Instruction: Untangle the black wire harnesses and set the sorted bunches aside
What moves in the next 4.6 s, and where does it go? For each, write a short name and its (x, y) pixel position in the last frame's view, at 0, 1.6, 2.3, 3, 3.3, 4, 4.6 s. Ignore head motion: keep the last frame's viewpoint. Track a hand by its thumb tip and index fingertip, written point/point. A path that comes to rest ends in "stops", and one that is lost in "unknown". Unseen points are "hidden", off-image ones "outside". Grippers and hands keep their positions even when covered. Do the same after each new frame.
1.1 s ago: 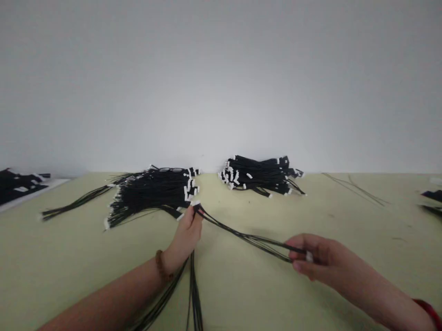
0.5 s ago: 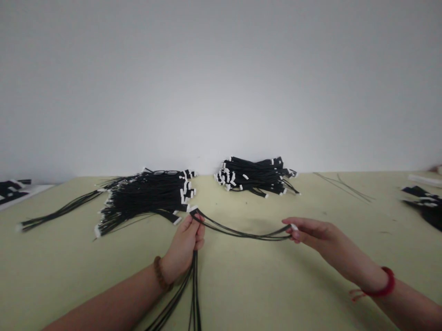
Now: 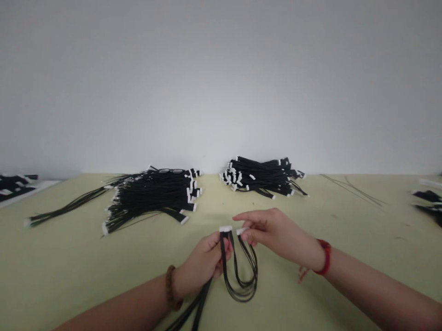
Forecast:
black wire harness with white connectors: (225, 265) (247, 261) (246, 256) (246, 262) (244, 263) (240, 256) (239, 254)
left hand: (233, 241)/(231, 250) (267, 323)/outside (249, 225)/(245, 228) (234, 271)/(236, 224) (240, 242)/(232, 237) (231, 222)/(225, 239) (236, 225)/(234, 230)
right hand: (241, 233)/(231, 224) (230, 224)/(235, 231) (228, 227)/(232, 231) (231, 223)/(239, 231) (230, 225)/(238, 232) (231, 229)/(240, 234) (232, 224)/(233, 227)

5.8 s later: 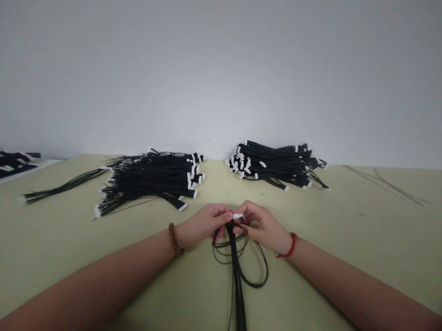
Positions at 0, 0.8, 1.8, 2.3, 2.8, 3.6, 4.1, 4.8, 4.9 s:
black wire harness with white connectors: (236, 254) (238, 260) (242, 251) (240, 247) (244, 260) (242, 253) (234, 251) (234, 241) (234, 240)
left hand: (237, 213)/(232, 225) (241, 218)/(234, 229) (239, 221)/(237, 221) (228, 206)/(225, 209) (241, 219)/(245, 199) (237, 213)/(235, 229) (239, 217)/(234, 227) (228, 209)/(230, 219) (229, 208)/(230, 220)
right hand: (233, 231)/(236, 219) (231, 216)/(232, 223) (231, 218)/(238, 228) (232, 213)/(238, 225) (227, 233)/(232, 240) (236, 214)/(238, 218) (237, 208)/(234, 209) (238, 233)/(245, 247) (242, 233)/(249, 249)

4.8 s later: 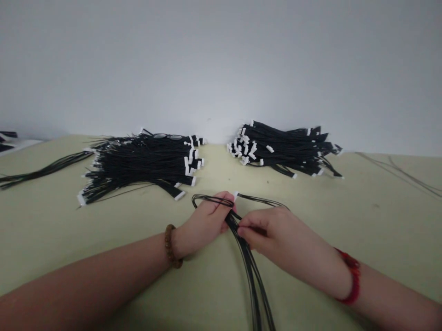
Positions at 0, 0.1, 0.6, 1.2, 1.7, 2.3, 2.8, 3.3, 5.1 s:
left hand: (232, 198)/(233, 210) (234, 198)/(233, 211) (235, 197)/(234, 210) (237, 199)/(234, 212) (235, 198)/(234, 219) (233, 197)/(234, 212) (229, 193)/(232, 214) (235, 204)/(236, 223) (232, 197)/(232, 206)
right hand: (245, 228)/(252, 243) (249, 227)/(257, 245) (241, 227)/(239, 238) (247, 223)/(249, 238) (245, 237)/(249, 248) (256, 233)/(256, 248) (243, 243)/(240, 248) (246, 235)/(242, 242) unknown

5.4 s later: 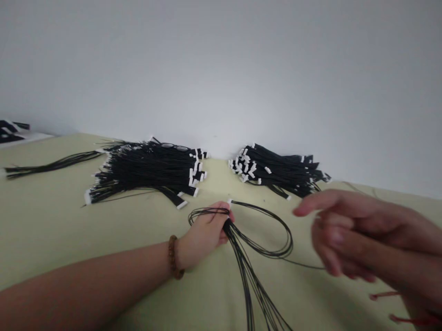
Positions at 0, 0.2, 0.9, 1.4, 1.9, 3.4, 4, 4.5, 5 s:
black wire harness with white connectors: (236, 241) (238, 249) (238, 253) (238, 253) (237, 253) (239, 256) (237, 247) stops
left hand: (232, 212)/(232, 221) (238, 215)/(237, 231) (241, 221)/(238, 239) (240, 219)/(237, 238) (240, 218)/(237, 237) (241, 223)/(239, 241) (234, 214)/(233, 226) (236, 216)/(234, 232) (236, 217)/(234, 232)
right hand: (300, 230)/(286, 226) (262, 230)/(262, 238) (254, 232)/(255, 238) (252, 233)/(257, 237) (255, 232)/(256, 234) (252, 234)/(257, 242) (283, 232)/(288, 220) (242, 248)/(242, 260) (250, 239)/(253, 256)

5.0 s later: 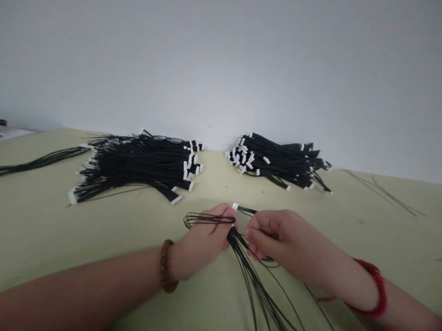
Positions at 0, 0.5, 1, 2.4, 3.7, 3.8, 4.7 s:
left hand: (235, 212)/(234, 227) (232, 209)/(232, 221) (235, 210)/(235, 225) (238, 216)/(235, 234) (233, 207)/(231, 223) (236, 210)/(234, 228) (229, 208)/(229, 216)
right hand: (252, 234)/(255, 252) (330, 171)/(321, 180) (261, 220)/(268, 237) (259, 227)/(272, 242) unknown

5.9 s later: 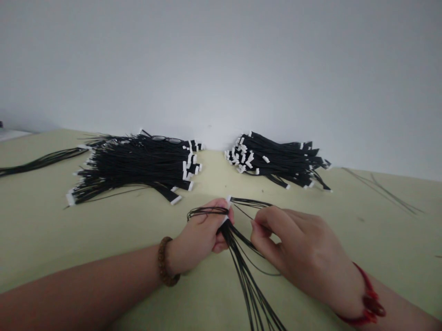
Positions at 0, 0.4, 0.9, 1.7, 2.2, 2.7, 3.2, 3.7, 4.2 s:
left hand: (231, 205)/(231, 221) (233, 207)/(232, 221) (233, 208)/(231, 221) (236, 209)/(236, 230) (234, 207)/(233, 223) (235, 210)/(233, 222) (231, 210)/(232, 223) (234, 209)/(233, 226) (232, 209)/(232, 227)
right hand: (258, 224)/(262, 231) (257, 225)/(264, 234) (259, 225)/(265, 234) (258, 226)/(265, 232) (257, 233)/(265, 238) (255, 235)/(251, 242) (379, 142)/(380, 137) (264, 224)/(275, 241) (263, 226)/(270, 243)

